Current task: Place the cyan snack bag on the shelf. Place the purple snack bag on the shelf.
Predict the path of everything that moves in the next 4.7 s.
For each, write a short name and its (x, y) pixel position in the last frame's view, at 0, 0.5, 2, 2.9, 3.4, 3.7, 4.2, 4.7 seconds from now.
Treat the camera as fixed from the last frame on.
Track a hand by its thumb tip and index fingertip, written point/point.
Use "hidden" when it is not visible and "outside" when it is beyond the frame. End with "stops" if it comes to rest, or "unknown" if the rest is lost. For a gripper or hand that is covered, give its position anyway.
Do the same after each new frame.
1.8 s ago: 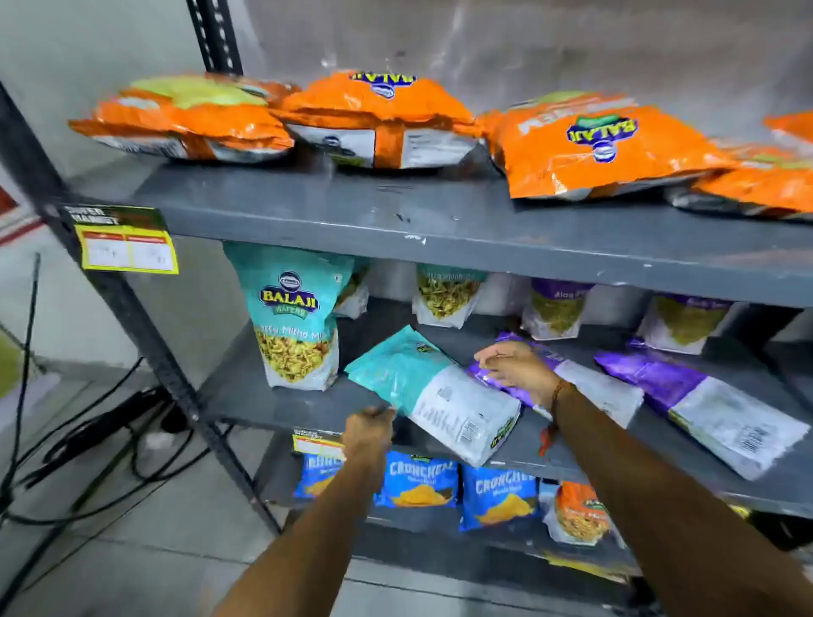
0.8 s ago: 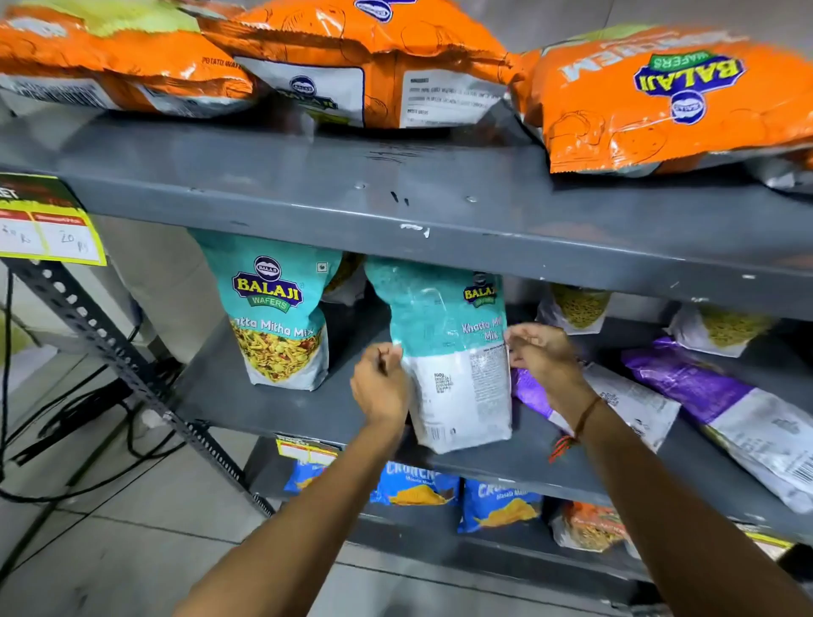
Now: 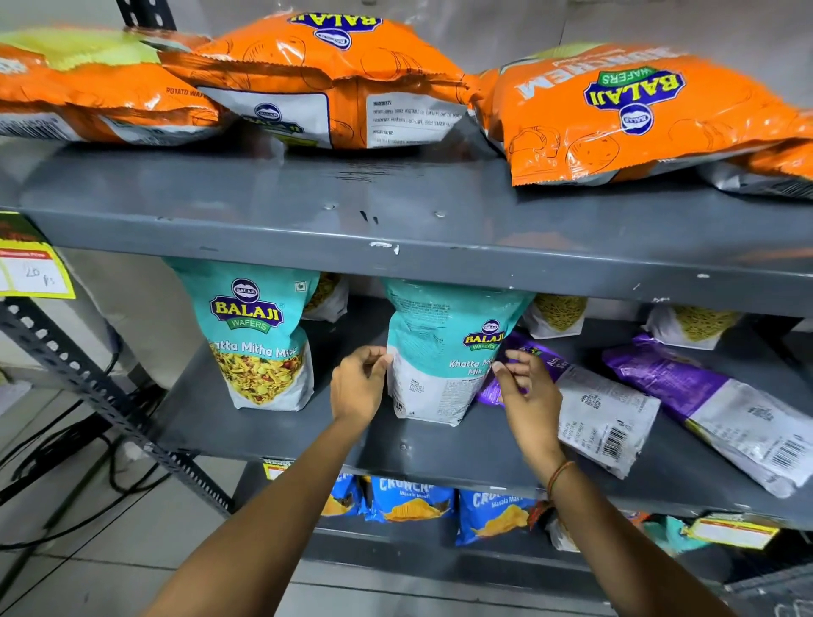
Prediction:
purple Aloo Sev snack bag: (574, 403) (574, 403) (574, 403) (601, 367) (617, 364) (628, 370) (646, 385) (622, 376)
left hand: (384, 359)/(385, 356) (427, 430)/(426, 433) (543, 448)/(532, 440) (554, 384)/(556, 397) (558, 386)/(556, 385) (562, 403)/(560, 406) (609, 432)/(603, 412) (615, 422)/(569, 376)
right hand: (498, 366)/(504, 357) (430, 428)/(468, 377) (629, 386)/(623, 369) (662, 365)/(650, 363) (664, 401)/(657, 396) (664, 420)/(675, 409) (640, 438)/(651, 405) (642, 401)/(627, 392)

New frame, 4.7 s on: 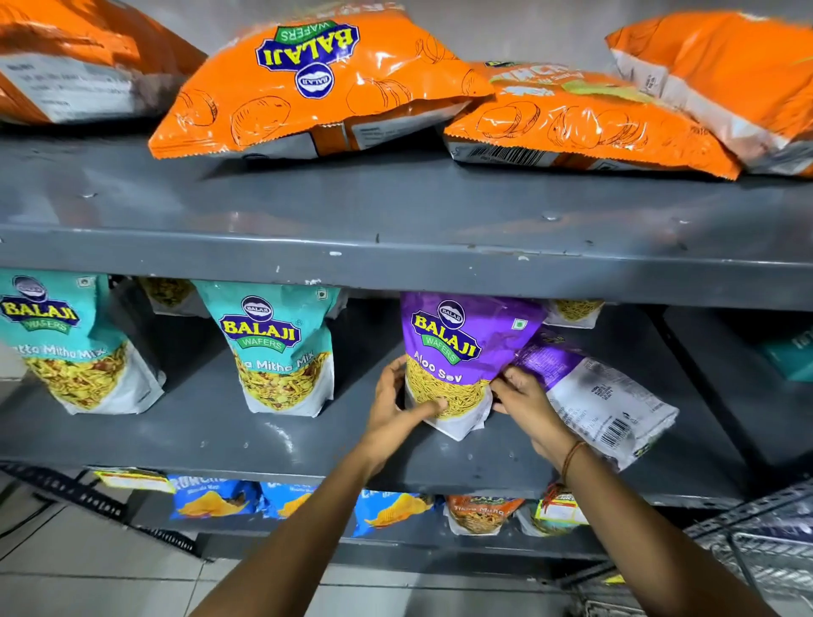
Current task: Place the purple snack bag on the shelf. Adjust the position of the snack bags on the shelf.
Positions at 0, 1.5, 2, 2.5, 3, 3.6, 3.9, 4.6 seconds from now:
purple Aloo Sev snack bag: (457, 360) (439, 363) stops
purple Aloo Sev snack bag: (597, 398) (568, 385) (606, 352) (616, 359) (656, 374) (624, 367) (618, 367) (629, 376)
left hand: (445, 408)/(415, 363) (554, 405)/(551, 415) (562, 359)/(565, 381) (568, 387)/(566, 391) (629, 437)/(633, 419) (624, 416)/(586, 366) (615, 422)/(577, 376) (475, 405)/(409, 382)
right hand: (489, 385)/(475, 376) (630, 381)/(624, 384) (674, 378)/(665, 386) (655, 404)/(672, 392) (654, 422)/(645, 388) (644, 430)/(644, 384) (637, 434)/(637, 388) (552, 438)/(589, 377)

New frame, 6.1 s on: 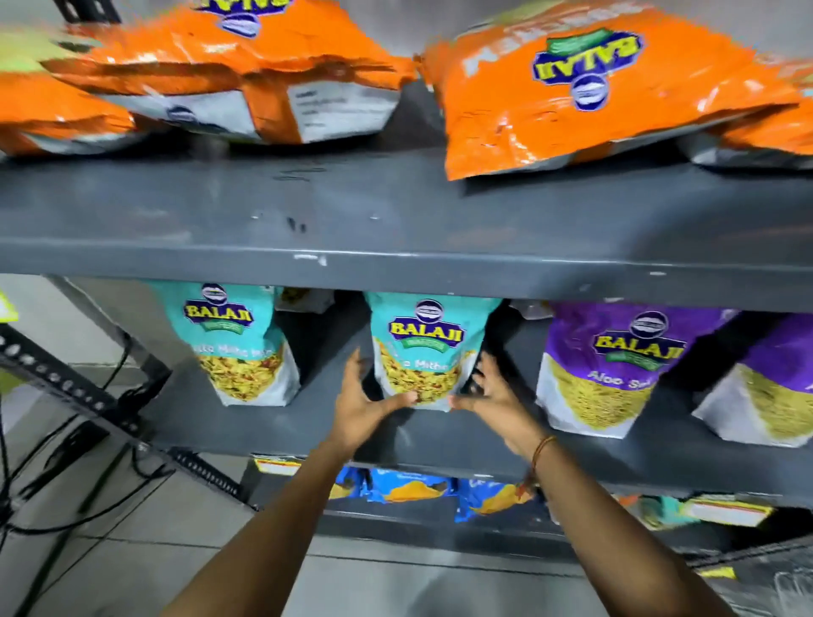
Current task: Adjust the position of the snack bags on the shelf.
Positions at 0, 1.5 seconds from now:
cyan Balaji snack bag: (231, 341) (268, 344)
left hand: (414, 399)/(370, 355) (238, 388)/(215, 355)
right hand: (447, 407)/(460, 355) (265, 397)/(268, 359)

